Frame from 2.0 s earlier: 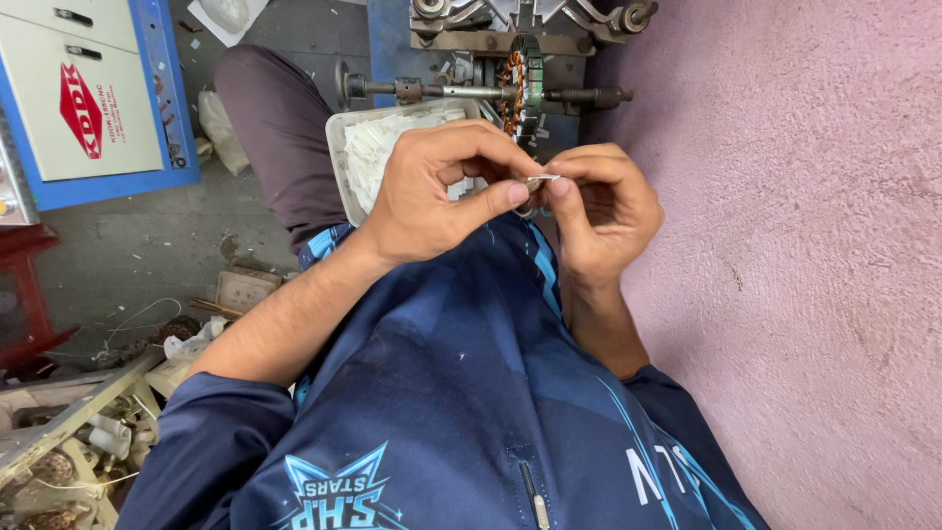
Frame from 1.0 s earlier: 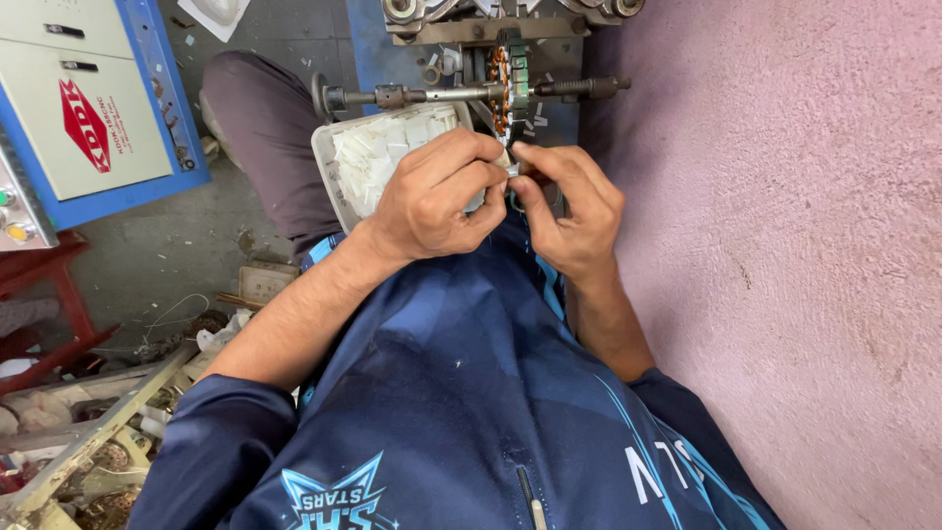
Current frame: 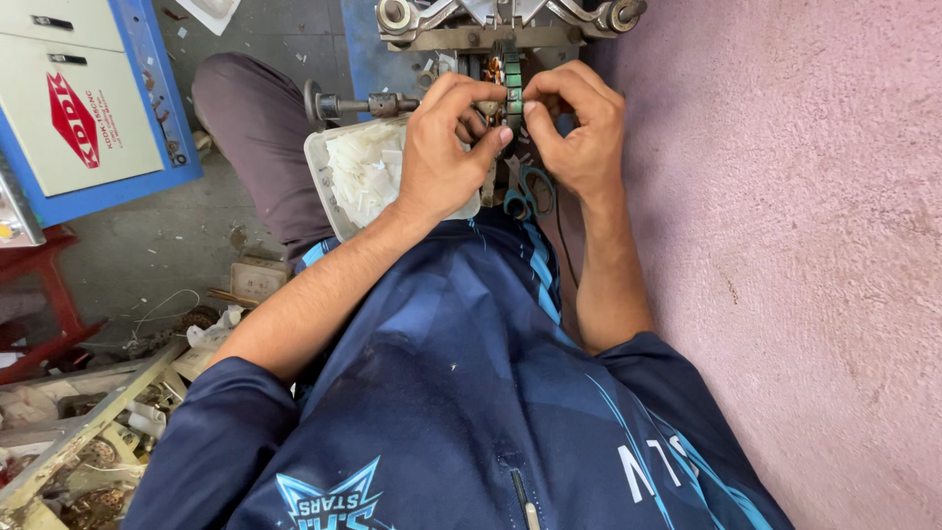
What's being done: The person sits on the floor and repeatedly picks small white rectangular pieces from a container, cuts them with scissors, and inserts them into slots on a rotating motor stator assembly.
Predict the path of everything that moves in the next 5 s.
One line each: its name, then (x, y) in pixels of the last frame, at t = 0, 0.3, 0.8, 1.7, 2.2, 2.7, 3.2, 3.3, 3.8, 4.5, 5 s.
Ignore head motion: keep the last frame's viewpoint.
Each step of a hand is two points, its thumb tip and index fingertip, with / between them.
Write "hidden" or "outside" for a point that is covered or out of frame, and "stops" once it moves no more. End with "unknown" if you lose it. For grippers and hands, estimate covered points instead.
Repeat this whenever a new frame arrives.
blue-handled scissors: (517, 180) (517, 180) (517, 180) (517, 180) (517, 180) (517, 180) (517, 180) (517, 180) (519, 180) (571, 234) (512, 268)
small white insulation piece: (518, 96) (523, 100) (512, 106) (510, 114) (509, 112) hidden hidden hidden hidden hidden hidden
small white insulation piece: hidden hidden hidden hidden hidden hidden hidden hidden hidden (403, 195) (354, 171)
green motor stator with copper windings: (508, 88) (507, 89) (504, 102) (504, 108) (501, 102) (497, 105) (502, 106) (501, 106) (510, 124) stops
left hand: (506, 135)/(502, 95) (505, 133)/(500, 96) (493, 109)/(495, 100) (492, 116)/(493, 109) (489, 110)/(489, 110) (489, 109)/(483, 107) (502, 144)/(492, 118) (500, 144)/(491, 115) (426, 206)/(423, 180) (399, 195)/(391, 187) (368, 176)/(359, 143)
right hand: (535, 100)/(531, 92) (527, 103)/(528, 83) (526, 104)/(529, 95) (522, 114)/(522, 108) (525, 123)/(519, 110) (523, 130)/(514, 114) (512, 145)/(522, 113) (507, 141)/(520, 112) (532, 197)/(548, 183) (600, 276)/(602, 247) (526, 342)/(490, 272)

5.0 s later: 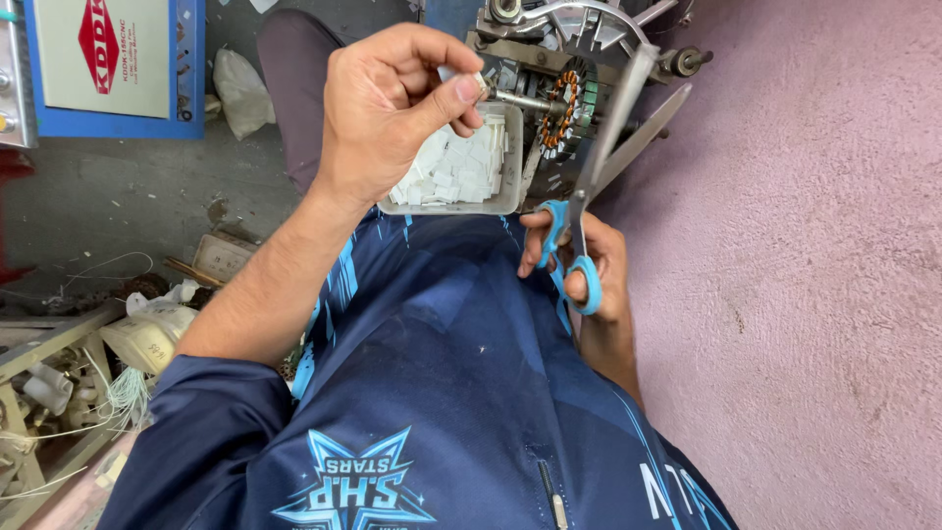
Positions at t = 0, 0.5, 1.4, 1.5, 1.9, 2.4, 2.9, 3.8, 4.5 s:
blue-handled scissors: (584, 199) (520, 184) (519, 181) (520, 181) (524, 181) (557, 192) (555, 181) (548, 143) (548, 143)
small white insulation piece: (461, 79) (472, 43) (487, 41) (488, 42) (492, 45) (531, 89) (558, 166) (566, 175) (561, 192)
left hand: (475, 85)/(472, 56) (485, 52)/(482, 32) (499, 45)/(491, 22) (498, 47)/(494, 25) (504, 49)/(499, 30) (526, 108)/(517, 86) (543, 188)/(565, 187) (533, 192)/(538, 183) (535, 203)/(534, 202)
right hand: (566, 285)/(533, 225) (497, 250)/(505, 214) (496, 243)/(503, 214) (497, 243)/(503, 216) (503, 242)/(510, 216) (551, 223)/(570, 204) (538, 197)/(543, 172) (557, 189)/(577, 185) (542, 198)/(565, 197)

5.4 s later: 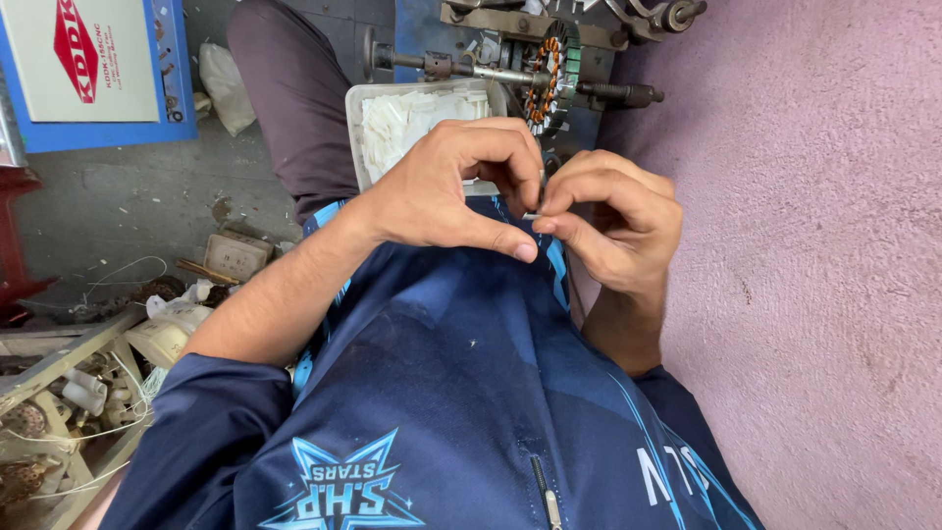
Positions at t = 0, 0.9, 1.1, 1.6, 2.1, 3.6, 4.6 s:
blue-handled scissors: (548, 162) (532, 149) (555, 180) (537, 227) (528, 228) (528, 231) (505, 163)
small white insulation piece: (533, 215) (499, 110) (483, 96) (498, 104) (488, 103) (481, 105) (506, 111)
left hand: (528, 251)/(525, 207) (492, 109)/(491, 88) (478, 103)/(467, 74) (489, 112)/(478, 79) (485, 104)/(477, 70) (476, 106)/(472, 73) (493, 114)/(490, 80)
right hand: (535, 215)/(554, 199) (535, 188)/(549, 168) (566, 227)/(573, 212) (537, 328)/(519, 282) (528, 326)/(513, 283) (535, 324)/(520, 290) (512, 185)/(516, 182)

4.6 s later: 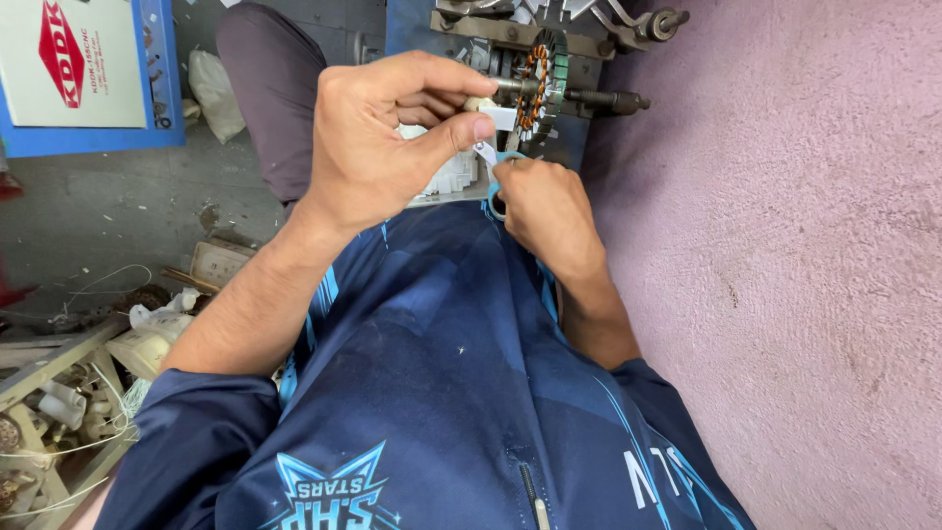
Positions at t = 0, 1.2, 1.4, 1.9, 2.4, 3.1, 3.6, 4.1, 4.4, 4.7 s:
blue-handled scissors: (496, 169) (525, 133) stops
small white insulation piece: (499, 118) (560, 156) (557, 163) (554, 162) (574, 81) (552, 65) (550, 72) (546, 77) (548, 79) hidden
green motor stator with copper windings: (542, 90) (542, 90) (542, 90) (542, 90) (542, 90) (544, 48) (543, 56) stops
left hand: (487, 120)/(484, 87) (545, 167)/(549, 149) (551, 157)/(545, 143) (543, 165)/(544, 157) (552, 102)/(558, 61) (536, 90)/(539, 52) (528, 74)/(534, 57) (530, 77)/(535, 65) (529, 80)/(530, 69) (527, 85)/(522, 67)
right hand: (504, 191)/(507, 188) (579, 160)/(580, 154) (569, 168)/(580, 158) (554, 168)/(561, 164) (579, 89)/(584, 69) (556, 59)/(562, 46) (560, 79)/(562, 69) (551, 82)/(555, 75) stops

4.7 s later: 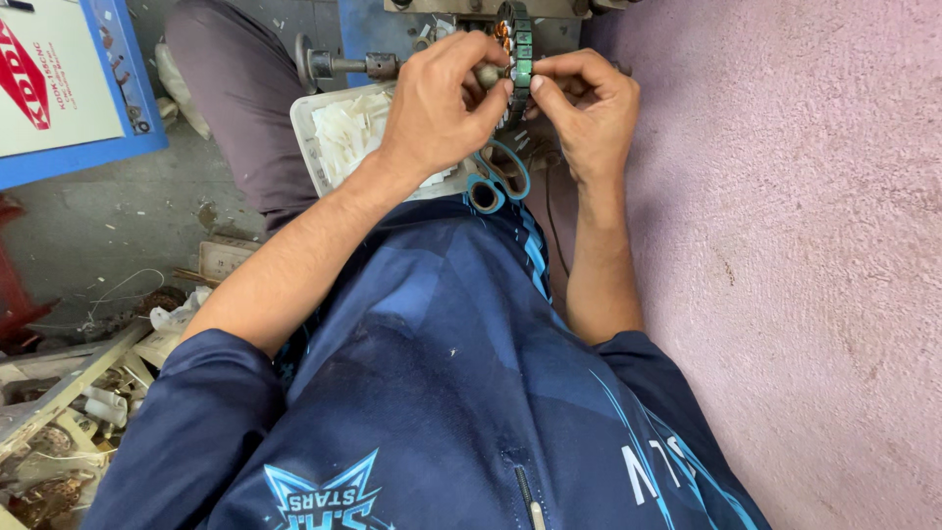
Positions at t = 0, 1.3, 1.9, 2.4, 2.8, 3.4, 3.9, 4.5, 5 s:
blue-handled scissors: (487, 169) (514, 180) (476, 192) (457, 182) (460, 180) (477, 170) (465, 195) (513, 157) (545, 132)
small white insulation piece: hidden (413, 161) (373, 86) (377, 51) (377, 54) (387, 61) (450, 156) (480, 186) (473, 175)
left hand: (504, 85)/(497, 66) (414, 156)/(397, 156) (387, 79)/(383, 58) (382, 44)/(371, 35) (385, 43)/(382, 29) (403, 56)/(392, 51) (463, 164)/(457, 153) (474, 200)/(488, 149) (471, 163)/(483, 148)
right hand: (535, 78)/(537, 67) (527, 241)/(532, 203) (481, 269)/(478, 227) (454, 246)/(465, 222) (457, 245)/(466, 222) (481, 222)/(500, 213) (469, 195)/(466, 174) (494, 177)/(506, 179) (564, 141)/(565, 130)

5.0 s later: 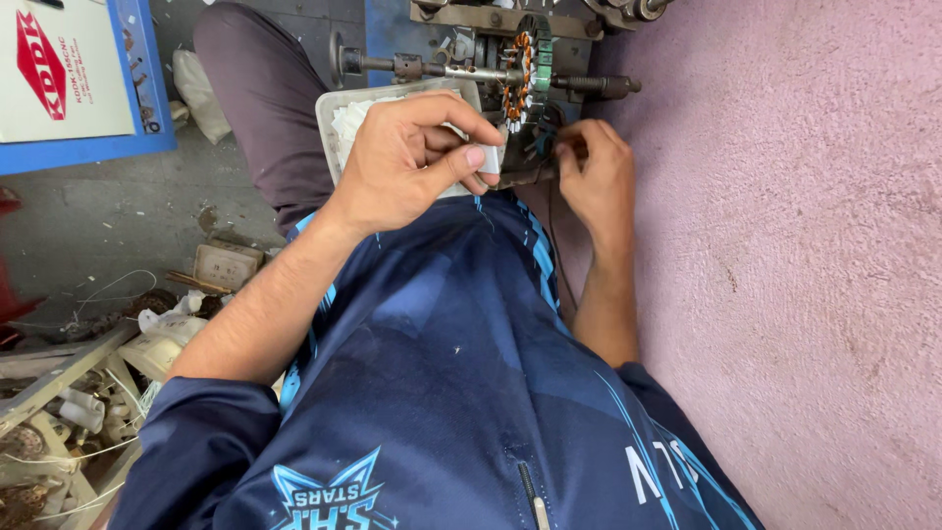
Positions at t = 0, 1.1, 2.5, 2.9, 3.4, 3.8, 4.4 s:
blue-handled scissors: (546, 135) (536, 138) (554, 116) (570, 130) (596, 221) (515, 223) (504, 218)
small white insulation piece: (489, 159) (462, 120) (398, 136) (398, 136) (439, 112) (461, 98) (445, 91)
left hand: (484, 151)/(496, 138) (467, 132)/(453, 105) (366, 132)/(367, 125) (362, 125)/(362, 117) (433, 127)/(425, 88) (457, 112)/(446, 65) (441, 101)/(428, 70)
right hand: (564, 145)/(565, 134) (543, 141)/(544, 115) (558, 127)/(564, 107) (587, 160)/(594, 135) (585, 316)/(553, 266) (522, 311)/(501, 270) (501, 301)/(491, 265)

